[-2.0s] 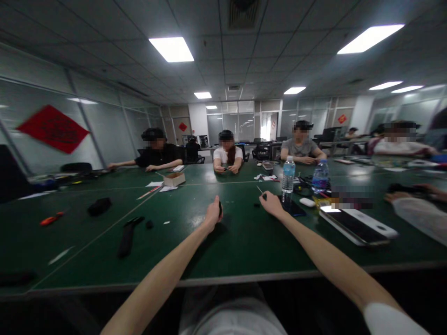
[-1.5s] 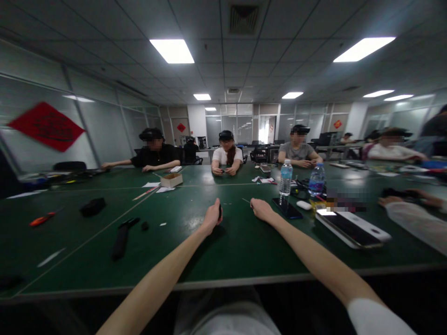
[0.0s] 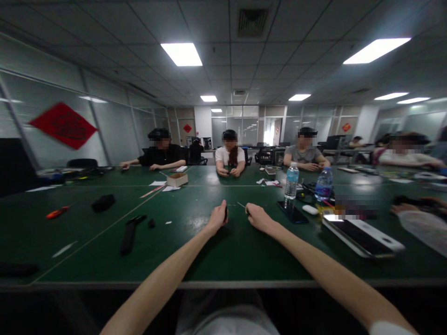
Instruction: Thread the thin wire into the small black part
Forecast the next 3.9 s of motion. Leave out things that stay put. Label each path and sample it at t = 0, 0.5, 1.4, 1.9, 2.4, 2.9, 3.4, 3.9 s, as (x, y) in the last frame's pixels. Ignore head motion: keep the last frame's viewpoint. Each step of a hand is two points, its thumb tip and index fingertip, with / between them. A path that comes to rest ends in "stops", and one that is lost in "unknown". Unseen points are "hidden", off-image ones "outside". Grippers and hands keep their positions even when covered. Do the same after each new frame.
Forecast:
black plastic housing: (226, 214) (227, 214) (233, 214) (232, 215) (232, 215) (235, 213) stops
left hand: (226, 202)/(229, 216) (227, 203)/(230, 216) (239, 213)/(238, 218) (238, 212)/(237, 216) (233, 208)/(236, 213) (239, 215)/(239, 212) (239, 215)/(240, 209) (240, 216)/(243, 212)
right hand: (252, 215)/(248, 213) (248, 218)/(245, 216) (245, 213)/(245, 212) (242, 215)/(245, 215) (242, 216)/(245, 215) (243, 215)/(246, 213) (242, 216)/(247, 212) (241, 220)/(245, 216)

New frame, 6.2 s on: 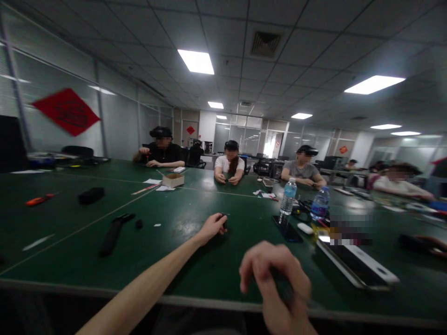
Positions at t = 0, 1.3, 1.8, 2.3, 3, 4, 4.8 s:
thin screwdriver with dark handle: hidden (241, 230) (241, 230) (242, 230) (238, 231) (258, 219) (251, 226)
left hand: (226, 217)/(227, 220) (229, 220)/(230, 219) (228, 220)/(230, 219) (229, 220)/(230, 219) (228, 221)/(228, 224) (227, 225)/(227, 223) (227, 228)/(228, 224)
right hand: (256, 283)/(251, 279) (244, 236)/(240, 231) (244, 237)/(239, 231) (245, 237)/(239, 231) (239, 235)/(236, 235) (254, 227)/(258, 226) (250, 237)/(253, 233)

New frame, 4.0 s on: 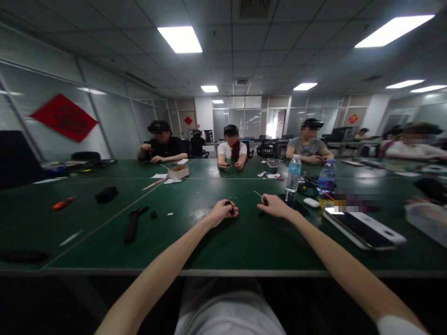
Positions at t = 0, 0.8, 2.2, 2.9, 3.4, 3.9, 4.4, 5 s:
thin screwdriver with dark handle: (263, 198) (258, 206) (250, 209) (249, 212) (251, 207) stops
black plastic housing: (230, 207) (231, 209) (234, 209) (238, 210) stops
small black plastic cap: (261, 215) (255, 215) (248, 215) (242, 215) (243, 212) stops
left hand: (234, 207)/(234, 205) (235, 210)/(235, 206) (238, 214)/(240, 210) (242, 218)/(244, 212) (243, 216)/(244, 212) (243, 216)/(244, 212) (244, 216)/(244, 212) (242, 212)/(245, 204)
right hand: (260, 206)/(264, 205) (257, 215)/(260, 211) (250, 218)/(252, 215) (244, 221)/(248, 217) (246, 215)/(250, 213) (248, 213)/(251, 212) (247, 212)/(250, 210) (247, 212)/(248, 210)

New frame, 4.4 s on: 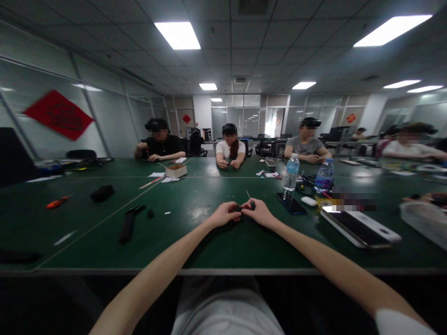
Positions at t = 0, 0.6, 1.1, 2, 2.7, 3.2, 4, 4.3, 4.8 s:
thin screwdriver with dark handle: (251, 202) (251, 204) (249, 204) (247, 206) (243, 208) (242, 210) (239, 211) (249, 201) (275, 189)
black plastic housing: (237, 210) (237, 210) (233, 206) (225, 202) (228, 203) (228, 207) (228, 206) (231, 208) (226, 202)
left hand: (241, 215)/(242, 211) (240, 211)/(242, 203) (238, 208)/(239, 206) (231, 198)/(231, 204) (229, 196)/(231, 203) (231, 197)/(232, 205) (228, 196)/(231, 203) (232, 199)/(234, 207) (231, 200)/(230, 204)
right hand: (245, 211)/(247, 209) (244, 211)/(245, 209) (246, 211)/(248, 212) (245, 213)/(247, 210) (246, 213)/(241, 211) (244, 214)/(239, 213) (240, 212)/(238, 218) (250, 202)/(248, 209) (271, 190)/(273, 191)

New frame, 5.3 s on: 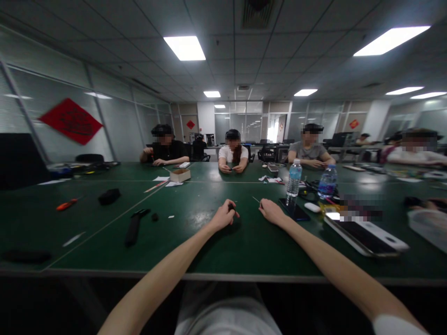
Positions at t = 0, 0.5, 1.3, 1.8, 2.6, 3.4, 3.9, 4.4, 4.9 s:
thin screwdriver with dark handle: (261, 203) (254, 206) (248, 213) (249, 211) (252, 207) stops
black plastic housing: (230, 208) (232, 207) (238, 212) stops
left hand: (234, 211)/(236, 207) (234, 210)/(237, 209) (240, 218)/(243, 214) (240, 218)/(245, 211) (243, 217)/(244, 214) (242, 216)/(244, 214) (243, 216)/(243, 215) stops
right hand: (260, 209)/(262, 208) (256, 213)/(255, 211) (246, 219)/(247, 218) (248, 215)/(248, 216) (247, 214)/(252, 214) (246, 218)/(251, 214) stops

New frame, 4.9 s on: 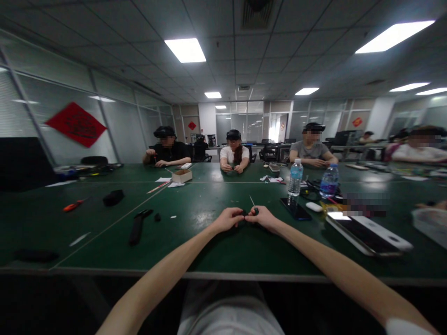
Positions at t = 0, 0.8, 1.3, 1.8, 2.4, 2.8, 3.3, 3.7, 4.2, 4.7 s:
thin screwdriver with dark handle: (255, 208) (255, 211) (257, 206) (252, 216) (251, 212) (252, 209) (254, 207) (248, 211) (243, 217) (244, 218)
black plastic housing: (242, 215) (244, 216) (239, 212) (239, 216) (240, 216) (237, 213) (236, 206) (232, 207) (230, 211) (229, 212)
left hand: (245, 218)/(244, 219) (246, 220)/(246, 222) (241, 211)/(243, 208) (241, 210)/(245, 214) (244, 213)/(245, 220) (244, 215)/(241, 223) (240, 207)/(241, 210) (235, 203)/(237, 207) (232, 202)/(235, 211) (231, 201)/(233, 209)
right hand: (247, 219)/(253, 215) (247, 223)/(253, 217) (248, 215)/(254, 212) (247, 219)/(249, 219) (245, 219)/(250, 216) (246, 218)/(250, 218) (247, 211)/(250, 213) (251, 218)/(249, 218) (247, 221)/(241, 218) (246, 221)/(241, 221)

